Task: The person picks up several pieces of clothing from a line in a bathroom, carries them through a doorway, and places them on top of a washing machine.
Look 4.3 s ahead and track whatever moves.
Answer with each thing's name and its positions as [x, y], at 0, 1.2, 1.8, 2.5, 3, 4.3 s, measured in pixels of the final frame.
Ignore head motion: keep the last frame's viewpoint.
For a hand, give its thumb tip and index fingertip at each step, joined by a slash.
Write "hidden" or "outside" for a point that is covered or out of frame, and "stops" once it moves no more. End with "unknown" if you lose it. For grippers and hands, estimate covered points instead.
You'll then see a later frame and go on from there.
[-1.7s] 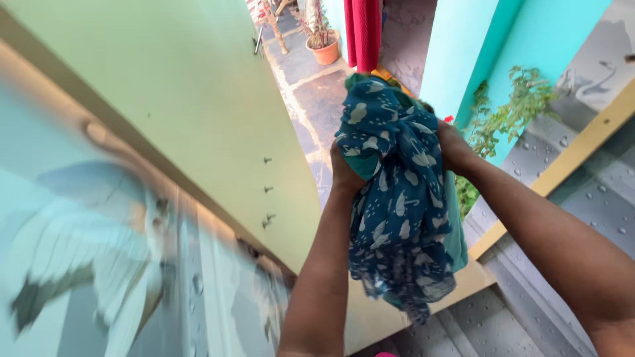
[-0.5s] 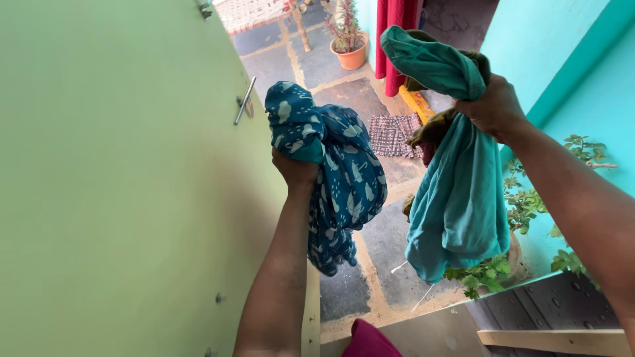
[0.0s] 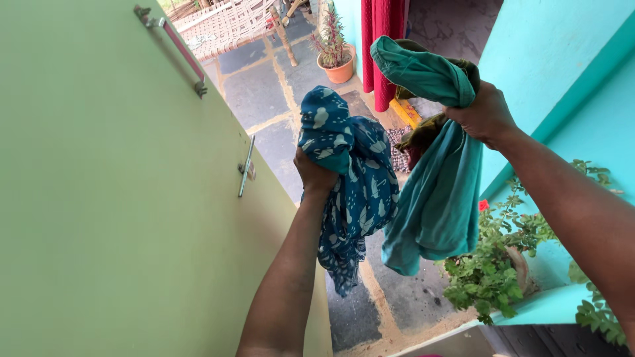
blue umbrella-print garment: [352, 178] [337, 140] [305, 86] [248, 72] [203, 85] [110, 217]
teal garment bunched with olive cloth: [442, 164] [392, 120] [332, 66] [266, 47] [146, 48] outside
left hand: [341, 148]/[320, 137] [323, 106]/[311, 99] [293, 64]/[281, 61] [231, 58]/[217, 57] [192, 75]/[178, 66] [66, 237]/[50, 244]
right hand: [446, 110]/[450, 95] [366, 68]/[365, 54] [317, 36]/[316, 25] [233, 24]/[231, 17] [161, 56]/[156, 55] [99, 197]/[49, 225]

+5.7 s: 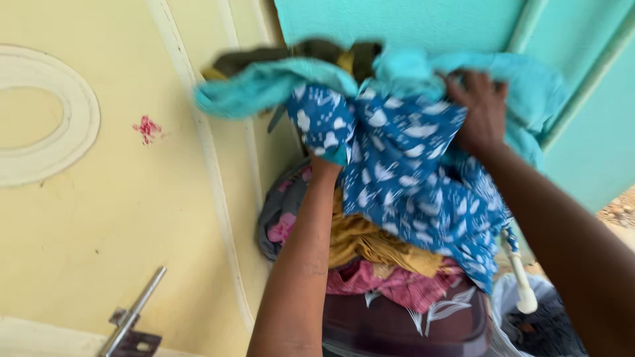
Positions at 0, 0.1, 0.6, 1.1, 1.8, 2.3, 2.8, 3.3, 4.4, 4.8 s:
blue umbrella-print garment: [407, 174] [390, 198] [373, 206] [374, 199] [360, 194] [377, 196] [377, 200] [386, 203] [387, 205] [375, 205]
teal garment bunched with olive cloth: [427, 79] [440, 115] [430, 146] [424, 144] [428, 149] [427, 145] [427, 145] [427, 145] [414, 141] [443, 150]
left hand: [338, 135]/[336, 121] [327, 165]/[324, 155] [321, 180]/[318, 174] [323, 172]/[318, 168] [323, 170]/[289, 161] [364, 183]/[347, 156] [361, 179]/[344, 153] [358, 180]/[342, 155] [347, 179]/[331, 156] [332, 167]/[310, 151]
right hand: [445, 113]/[444, 80] [417, 169]/[414, 132] [395, 192]/[401, 168] [395, 192]/[399, 168] [398, 192]/[403, 171] [396, 192]/[401, 168] [399, 210]/[406, 184] [425, 255]/[427, 222] [411, 159]/[418, 133] [395, 157]/[398, 149]

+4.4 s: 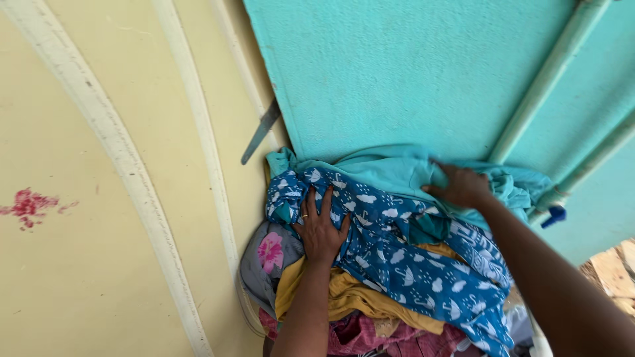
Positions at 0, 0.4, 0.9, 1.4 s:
blue umbrella-print garment: [392, 243] [379, 239] [380, 235] [374, 224]
teal garment bunched with olive cloth: [427, 177] [461, 187] [458, 192] [436, 188]
left hand: [347, 214]/[329, 188] [331, 196]/[306, 176] [334, 209]/[305, 189] [315, 303]/[299, 262]
right hand: [422, 190]/[430, 160] [402, 186]/[406, 175] [402, 183]/[410, 171] [404, 207]/[404, 195]

